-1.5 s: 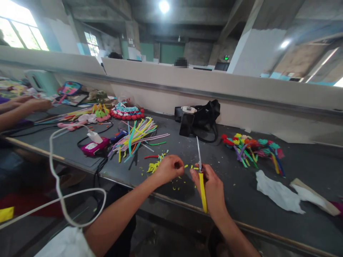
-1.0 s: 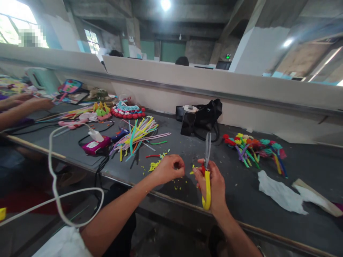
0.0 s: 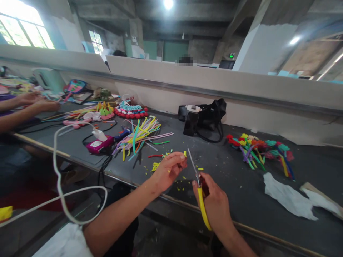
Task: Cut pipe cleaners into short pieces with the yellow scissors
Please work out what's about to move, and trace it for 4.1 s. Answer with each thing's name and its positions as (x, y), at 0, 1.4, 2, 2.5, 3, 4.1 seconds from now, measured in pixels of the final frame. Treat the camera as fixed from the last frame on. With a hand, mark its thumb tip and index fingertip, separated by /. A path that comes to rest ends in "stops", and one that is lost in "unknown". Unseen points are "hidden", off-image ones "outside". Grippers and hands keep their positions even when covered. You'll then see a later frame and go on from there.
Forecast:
yellow and red handled scissors: (199, 187) (210, 177) (211, 179) (199, 187) (196, 189) (198, 185)
short yellow pipe cleaner piece: (192, 168) (192, 168) (194, 180) (185, 159) stops
left hand: (185, 158)/(185, 160) (189, 171)/(189, 174) (193, 180)/(192, 182) (185, 166)/(184, 166) (186, 160)/(184, 162) (185, 161)/(184, 163)
right hand: (196, 182)/(197, 176) (197, 174)/(200, 168) (199, 177)/(200, 169) (195, 183)/(195, 177) (197, 188)/(194, 181) (197, 183)/(195, 181)

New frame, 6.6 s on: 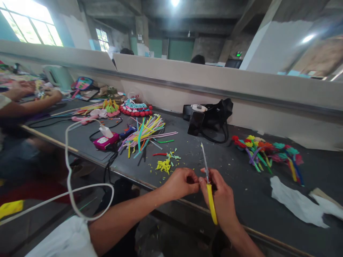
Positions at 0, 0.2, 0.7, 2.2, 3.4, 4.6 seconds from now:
yellow and red handled scissors: (209, 183) (209, 184) (201, 192) (212, 182) (201, 188) (198, 188)
short yellow pipe cleaner piece: (198, 172) (198, 174) (188, 157) hidden (183, 151) (186, 153)
left hand: (200, 186)/(197, 186) (198, 179)/(195, 179) (190, 163)/(187, 163) (196, 187)/(192, 188) (184, 155)/(183, 157) (187, 157)/(186, 160)
right hand: (203, 180)/(202, 173) (202, 180)/(202, 173) (197, 188)/(196, 183) (200, 179)/(203, 172) (197, 183)/(198, 180) (198, 184)/(196, 182)

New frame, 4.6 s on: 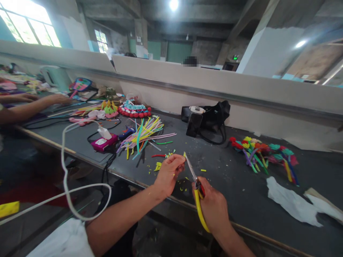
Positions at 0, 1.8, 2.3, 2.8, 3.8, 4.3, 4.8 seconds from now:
yellow and red handled scissors: (197, 189) outside hidden hidden (217, 185) (201, 183) (197, 185)
short yellow pipe cleaner piece: (203, 170) (206, 171) hidden hidden (202, 173) (184, 174) (179, 169)
left hand: (186, 159)/(185, 162) (205, 172)/(205, 171) (203, 170)/(203, 171) (207, 174)/(209, 176) (198, 174)/(197, 175) (184, 179)/(184, 178) (186, 185)/(182, 188)
right hand: (196, 185)/(195, 183) outside/(270, 247) unknown

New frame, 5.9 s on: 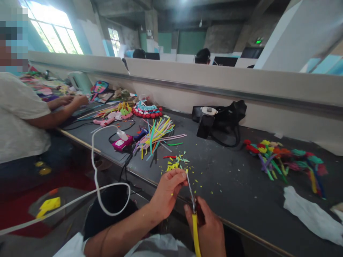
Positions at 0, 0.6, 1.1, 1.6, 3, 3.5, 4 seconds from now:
yellow and red handled scissors: (195, 213) (195, 215) (202, 213) (210, 203) (192, 213) (192, 214) (219, 198)
left hand: (188, 175)/(188, 179) (190, 177)/(190, 181) (188, 180)/(188, 184) (190, 204)/(191, 206) (188, 178)/(186, 180) (188, 178)/(187, 182) (169, 165)/(171, 166)
right hand: (187, 208)/(192, 198) (189, 209)/(192, 201) (192, 206)/(194, 200) (195, 197)/(200, 188) (189, 209)/(189, 200) (189, 209)/(188, 202) (216, 200)/(219, 192)

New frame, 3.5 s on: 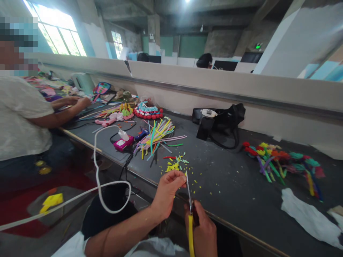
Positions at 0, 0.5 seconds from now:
yellow and red handled scissors: (191, 213) (218, 198)
left hand: (188, 178)/(186, 181) (169, 166)/(171, 167)
right hand: (188, 209)/(187, 202) (215, 200)/(218, 193)

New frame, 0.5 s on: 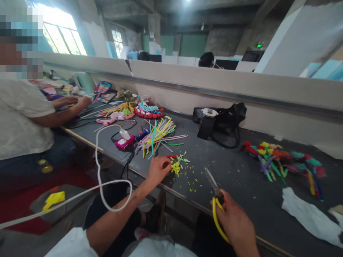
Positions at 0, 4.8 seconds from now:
yellow and red handled scissors: (219, 197) (241, 196)
left hand: (170, 165)/(172, 166) (159, 137)/(160, 134)
right hand: (216, 199)/(219, 192) (204, 218)/(199, 211)

